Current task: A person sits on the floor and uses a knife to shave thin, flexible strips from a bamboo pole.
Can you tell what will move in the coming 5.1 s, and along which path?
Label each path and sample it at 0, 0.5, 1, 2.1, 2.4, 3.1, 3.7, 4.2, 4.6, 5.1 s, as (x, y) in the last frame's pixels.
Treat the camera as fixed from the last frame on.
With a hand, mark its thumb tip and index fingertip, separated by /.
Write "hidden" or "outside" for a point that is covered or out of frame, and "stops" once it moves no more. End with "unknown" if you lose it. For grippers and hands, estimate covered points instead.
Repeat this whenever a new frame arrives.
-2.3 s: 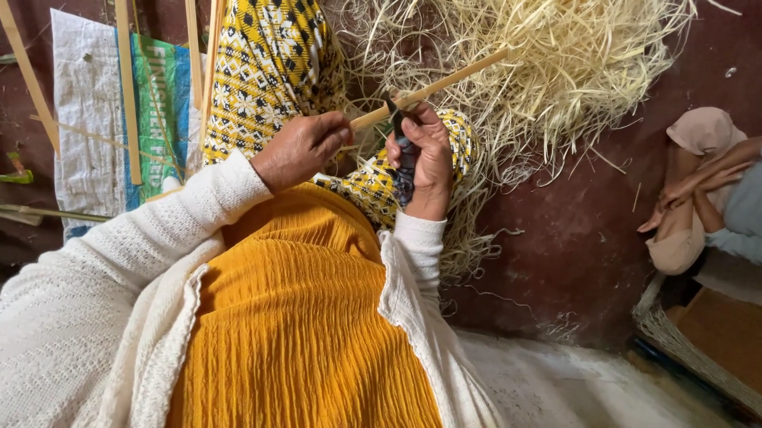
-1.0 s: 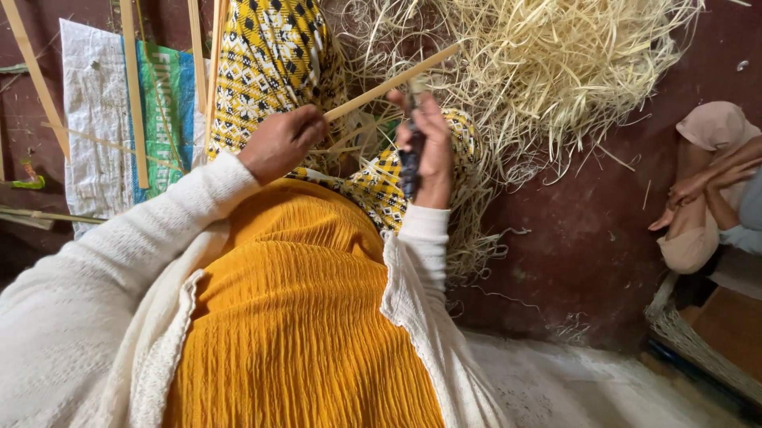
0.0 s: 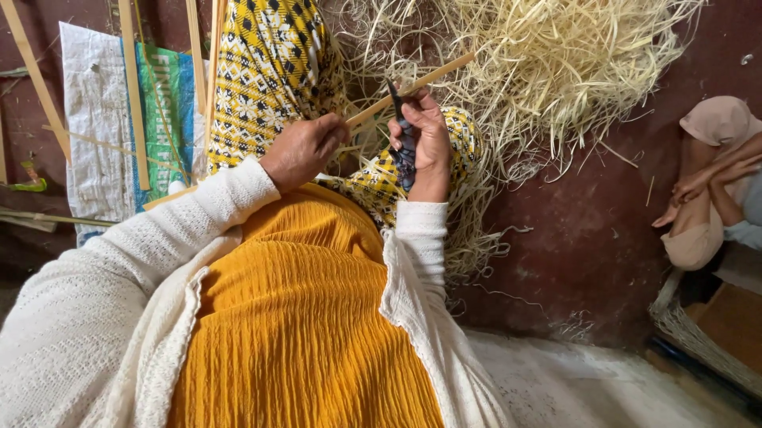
knife with dark wrapped handle: (404, 134) (422, 131) (461, 126) (374, 146) (374, 148) (380, 141) (408, 130) (425, 127) (422, 136) (368, 141)
thin pale bamboo strip: (316, 138) (299, 159) (260, 162) (337, 114) (318, 120) (315, 122) (285, 145) (263, 153) (279, 131) (323, 113)
left hand: (339, 132)/(347, 134) (333, 146)/(338, 150) (298, 159)/(297, 150) (352, 110)/(355, 105) (353, 113)/(353, 109) (351, 113)/(328, 137) (334, 133)/(309, 155) (313, 139)/(292, 160) (312, 122)/(300, 139) (338, 111)/(335, 117)
right hand: (405, 104)/(410, 97) (422, 103)/(424, 95) (473, 94)/(482, 83) (368, 117)/(370, 82) (366, 114)/(366, 95) (376, 108)/(374, 95) (407, 99)/(409, 91) (429, 95)/(429, 87) (426, 96)/(426, 73) (355, 112)/(354, 95)

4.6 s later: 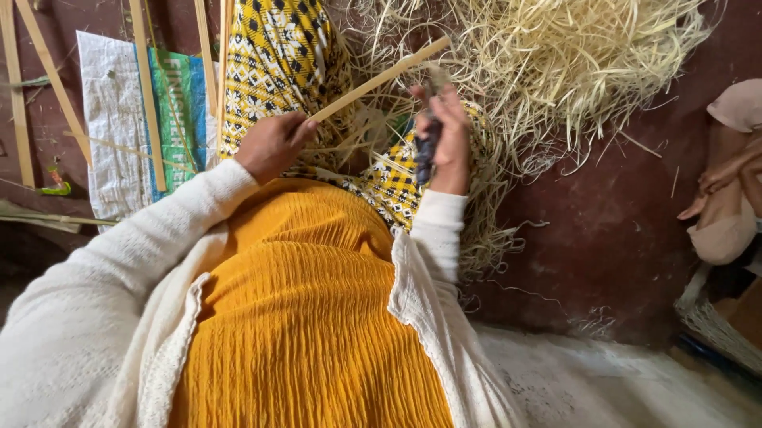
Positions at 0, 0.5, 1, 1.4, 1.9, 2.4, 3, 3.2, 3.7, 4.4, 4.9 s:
knife with dark wrapped handle: (429, 134) (375, 141) (405, 130) (420, 124) (459, 120) (404, 131) (383, 136) (385, 136) (401, 130) (418, 120) (441, 116)
thin pale bamboo strip: (286, 134) (329, 115) (317, 138) (301, 152) (259, 162) (308, 118) (338, 102) (335, 110) (323, 121) (293, 145) (286, 133)
left hand: (318, 123)/(307, 141) (343, 112)/(341, 118) (343, 129)/(340, 141) (335, 141)/(336, 150) (300, 152)/(303, 160) (334, 114)/(333, 112) (350, 105)/(348, 111) (348, 109)/(348, 116) (341, 120)/(341, 127) (318, 142)/(320, 147) (302, 134)/(311, 132)
right hand: (432, 94)/(431, 70) (360, 112)/(359, 95) (400, 102)/(406, 87) (421, 97)/(423, 83) (474, 88)/(479, 67) (400, 101)/(406, 79) (373, 109)/(371, 69) (373, 108)/(368, 92) (394, 100)/(394, 83) (417, 88)/(418, 78) (465, 73)/(456, 51)

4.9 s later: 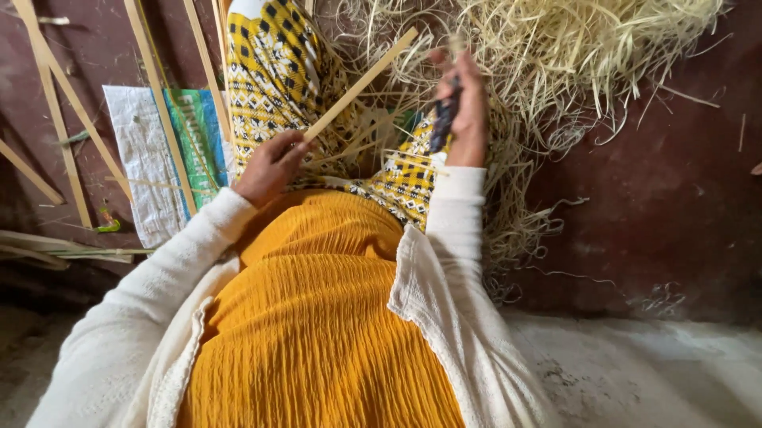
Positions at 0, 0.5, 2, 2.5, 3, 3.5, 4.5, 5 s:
knife with dark wrapped handle: (448, 105) (422, 69) (376, 149) (404, 135) (430, 130) (403, 164) (427, 132) (427, 134)
thin pale bamboo strip: (292, 151) (308, 142) (336, 124) (319, 142) (132, 144) (280, 123) (413, 105) (397, 110)
left hand: (307, 149)/(316, 145) (332, 136)/(339, 133) (332, 132)/(336, 131) (313, 151)/(320, 151) (91, 124)/(89, 100) unknown
right hand: (464, 56)/(455, 32) (406, 58)/(412, 67) (366, 123)/(360, 105) (398, 103)/(397, 89) (439, 97)/(441, 75) (397, 136)/(377, 114) (436, 104)/(434, 81) (429, 103)/(425, 95)

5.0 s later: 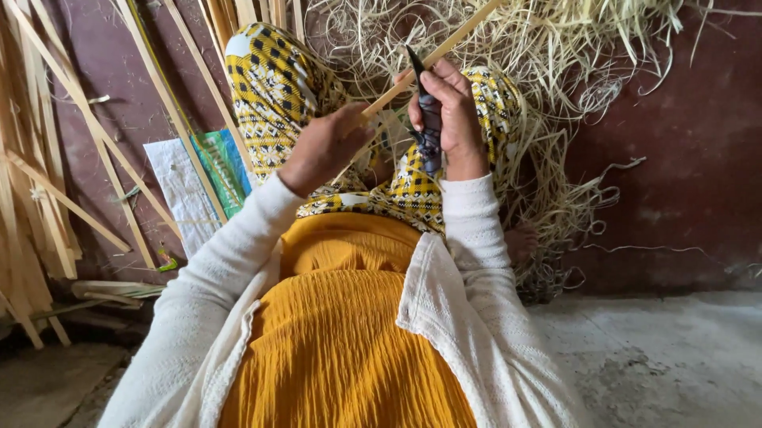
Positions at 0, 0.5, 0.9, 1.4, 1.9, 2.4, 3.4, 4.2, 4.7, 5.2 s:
knife with dark wrapped handle: (429, 109) (386, 146) (381, 143) (386, 142) (386, 143) (388, 141) (487, 95) (385, 143) (381, 148) (381, 149)
thin pale bamboo strip: (393, 93) (365, 96) (362, 96) (364, 96) (362, 101) (361, 103) (322, 122) (351, 105) (360, 102) (365, 99)
left hand: (367, 127)/(367, 107) (369, 129)/(378, 111) (366, 122)/(373, 118) (371, 121)/(370, 127) (372, 121)/(363, 133) (374, 117)/(359, 133) (317, 134)/(330, 134) (359, 126)/(359, 115) (360, 120)/(362, 111) (363, 124)/(352, 140)
right hand: (423, 77)/(417, 70) (374, 115)/(364, 75) (367, 120)/(371, 76) (371, 117)/(368, 84) (373, 118)/(368, 96) (379, 114)/(374, 105) (500, 51)/(519, 12) (376, 117)/(378, 77) (370, 120)/(374, 88) (368, 121)/(367, 103)

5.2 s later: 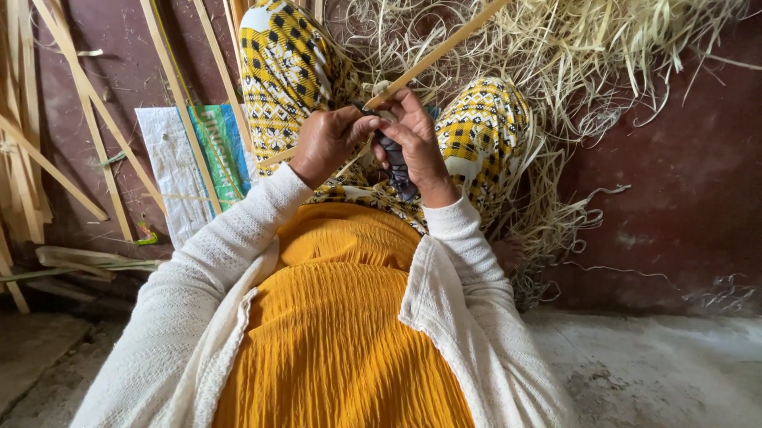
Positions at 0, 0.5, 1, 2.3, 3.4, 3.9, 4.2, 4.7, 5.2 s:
knife with dark wrapped handle: (392, 150) (390, 148) (389, 149) (441, 115) (404, 147) (401, 147) (419, 140) (436, 130) (460, 124)
thin pale bamboo strip: (383, 96) (382, 92) (379, 96) (395, 97) (390, 105) (386, 108) (390, 112) (387, 117) (388, 129)
left hand: (379, 122)/(363, 135) (381, 110)/(364, 131) (376, 114)/(358, 125) (342, 141)/(334, 164) (374, 116)/(375, 121) (374, 123)/(368, 127) (367, 123)/(372, 134) (358, 143)/(358, 153) (343, 164)/(346, 169)
right hand: (383, 120)/(385, 101) (384, 113)/(381, 104) (381, 116)/(381, 104) (446, 79)/(445, 66) (391, 116)/(392, 91) (387, 119)/(387, 105) (403, 110)/(405, 99) (427, 103)/(426, 91) (456, 96)/(460, 86)

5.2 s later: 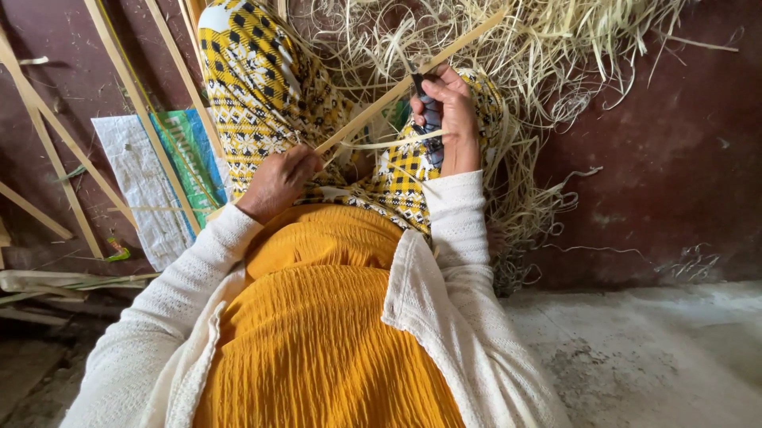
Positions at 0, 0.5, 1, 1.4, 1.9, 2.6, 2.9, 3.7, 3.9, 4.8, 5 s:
knife with dark wrapped handle: (430, 113) (451, 99) (480, 88) (474, 77) (474, 86) (470, 79) (471, 81) (390, 125) (365, 136) (390, 127) (398, 121)
thin pale bamboo strip: (357, 122) (333, 141) (229, 132) (199, 122) (138, 111) (133, 124) stops
long tan bamboo strip: hidden hidden hidden hidden hidden (175, 74) (179, 81) (327, 86) (336, 89) (344, 107) (339, 117)
left hand: (315, 161)/(319, 167) (299, 187)/(293, 180) (227, 153)/(230, 149) (199, 121)/(197, 118) (154, 127)/(128, 113) (184, 95)/(168, 78) (186, 94)/(178, 83) (300, 119)/(303, 128) (310, 122)/(309, 135) (312, 134)/(312, 153) (312, 144)/(310, 159)
right hand: (423, 86)/(427, 75) (448, 68)/(453, 66) (492, 52)/(498, 54) (486, 42)/(491, 42) (486, 51)/(493, 45) (482, 46)/(487, 41) (484, 49)/(489, 39) (373, 91)/(364, 67) (345, 111)/(340, 87) (376, 99)/(375, 86) (388, 97)/(389, 82)

